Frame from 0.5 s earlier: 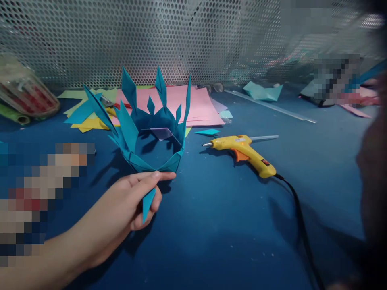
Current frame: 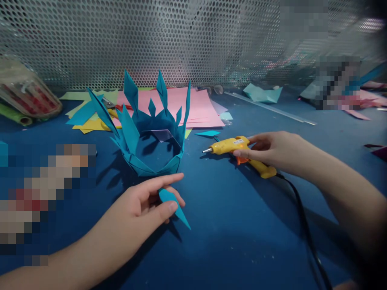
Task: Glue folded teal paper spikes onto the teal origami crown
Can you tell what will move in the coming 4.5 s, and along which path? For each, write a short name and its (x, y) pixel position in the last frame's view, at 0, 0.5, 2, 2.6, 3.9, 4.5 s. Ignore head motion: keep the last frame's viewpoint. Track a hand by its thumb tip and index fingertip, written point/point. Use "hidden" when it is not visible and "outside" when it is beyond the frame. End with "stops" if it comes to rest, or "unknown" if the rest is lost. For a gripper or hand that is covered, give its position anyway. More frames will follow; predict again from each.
folded teal paper spike: (174, 205) (174, 195) (177, 191) (177, 191) (174, 191) (173, 191)
left hand: (182, 200)/(184, 178) (171, 194)/(163, 201) (175, 197)/(181, 185) (174, 198)/(181, 183) (176, 198)/(181, 183) (176, 195)/(181, 181)
right hand: (229, 149)/(245, 152) (243, 140)/(249, 146) (231, 172)/(236, 178) (230, 175)/(230, 178) (226, 171)/(231, 171) (224, 175)/(229, 176)

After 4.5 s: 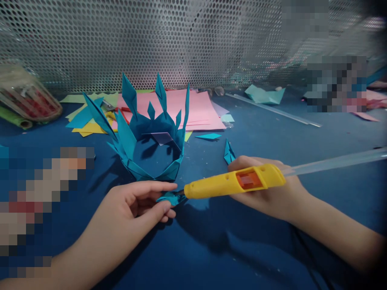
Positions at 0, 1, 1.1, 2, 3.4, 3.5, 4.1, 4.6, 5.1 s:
folded teal paper spike: (172, 198) (172, 199) (172, 199) (173, 195) (177, 194) (178, 195) (187, 211) (187, 215) (189, 220)
yellow hot glue gun: (241, 180) (243, 185) (244, 185) (255, 178) (261, 131) (261, 132) (265, 143) stops
left hand: (175, 202)/(180, 188) (175, 204)/(180, 183) (174, 203)/(180, 182) (171, 198)/(176, 177) (172, 197)/(174, 187) (173, 196)/(173, 190) (181, 215)/(179, 205) (181, 224)/(179, 221) (182, 227)/(189, 226)
right hand: (225, 181)/(231, 182) (225, 184)/(234, 182) (225, 185)/(234, 181) (229, 177)/(238, 176) (246, 143)/(276, 130) unknown

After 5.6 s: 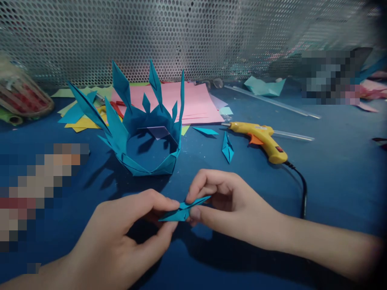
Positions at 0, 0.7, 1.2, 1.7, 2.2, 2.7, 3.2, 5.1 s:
folded teal paper spike: (184, 212) (184, 231) (183, 234) (185, 252) (184, 252) (184, 245) (184, 245) (186, 233)
left hand: (166, 218)/(181, 217) (160, 225)/(173, 235) (161, 235)/(171, 248) (160, 236)/(182, 244) (160, 245)/(176, 244) (159, 235)/(177, 248) (161, 254)/(176, 254) (149, 259)/(172, 247)
right hand: (187, 219)/(190, 207) (195, 246)/(194, 239) (201, 239)/(190, 232) (191, 253)/(185, 244) (191, 254)/(185, 244) (193, 249)/(188, 239) (211, 257)/(194, 250) (197, 220)/(204, 236)

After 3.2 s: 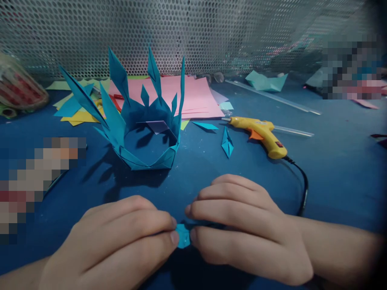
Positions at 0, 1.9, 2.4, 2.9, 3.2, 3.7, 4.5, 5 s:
folded teal paper spike: (183, 236) (185, 226) (184, 227) (178, 198) (178, 184) (159, 173) (167, 178) (167, 181)
yellow hot glue gun: (258, 129) (258, 129) (258, 129) (258, 129) (258, 129) (259, 126) (269, 99) (258, 136)
left hand: (159, 246)/(174, 245) (147, 251)/(170, 239) (146, 266)/(171, 241) unknown
right hand: (210, 247)/(192, 242) (195, 212)/(203, 228) unknown

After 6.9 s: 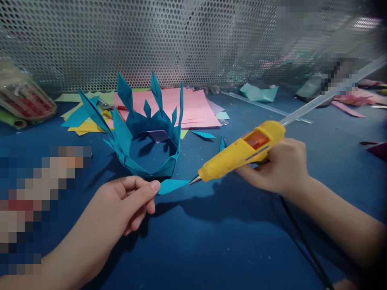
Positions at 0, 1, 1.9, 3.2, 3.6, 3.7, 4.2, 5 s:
folded teal paper spike: (168, 186) (169, 186) (179, 197) (177, 196) (179, 196) (178, 195) (169, 182) (181, 218)
yellow hot glue gun: (248, 149) (252, 144) (236, 151) (271, 115) (262, 131) (262, 131) (255, 132) (255, 132)
left hand: (165, 180)/(148, 210) (165, 180)/(150, 205) (172, 191)/(161, 206) (173, 190)/(158, 206) (173, 191)/(159, 212) (170, 190)/(157, 212) (156, 177)/(148, 199) (166, 220)/(164, 241)
right hand: (239, 154)/(258, 165) (242, 151)/(270, 167) (237, 165)/(244, 168) (253, 129)/(270, 138) (255, 132)/(276, 140) (256, 131)/(270, 135) (269, 142)/(253, 169) (194, 208)/(191, 203)

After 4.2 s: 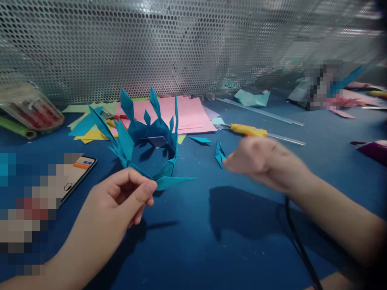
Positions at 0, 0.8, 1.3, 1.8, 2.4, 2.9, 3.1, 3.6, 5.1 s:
folded teal paper spike: (167, 183) (177, 213) (154, 190) (144, 160) (145, 169) (146, 174) (148, 175) (153, 173) (153, 167)
left hand: (156, 178)/(149, 198) (165, 216)/(163, 235) (144, 237)/(155, 225) unknown
right hand: (249, 146)/(241, 169) (188, 203)/(186, 199) (162, 187)/(161, 194) (147, 159)/(146, 160) (150, 169)/(148, 171) (149, 172)/(149, 176) (150, 174)/(151, 174) (153, 174)/(155, 172) (153, 169)/(158, 174)

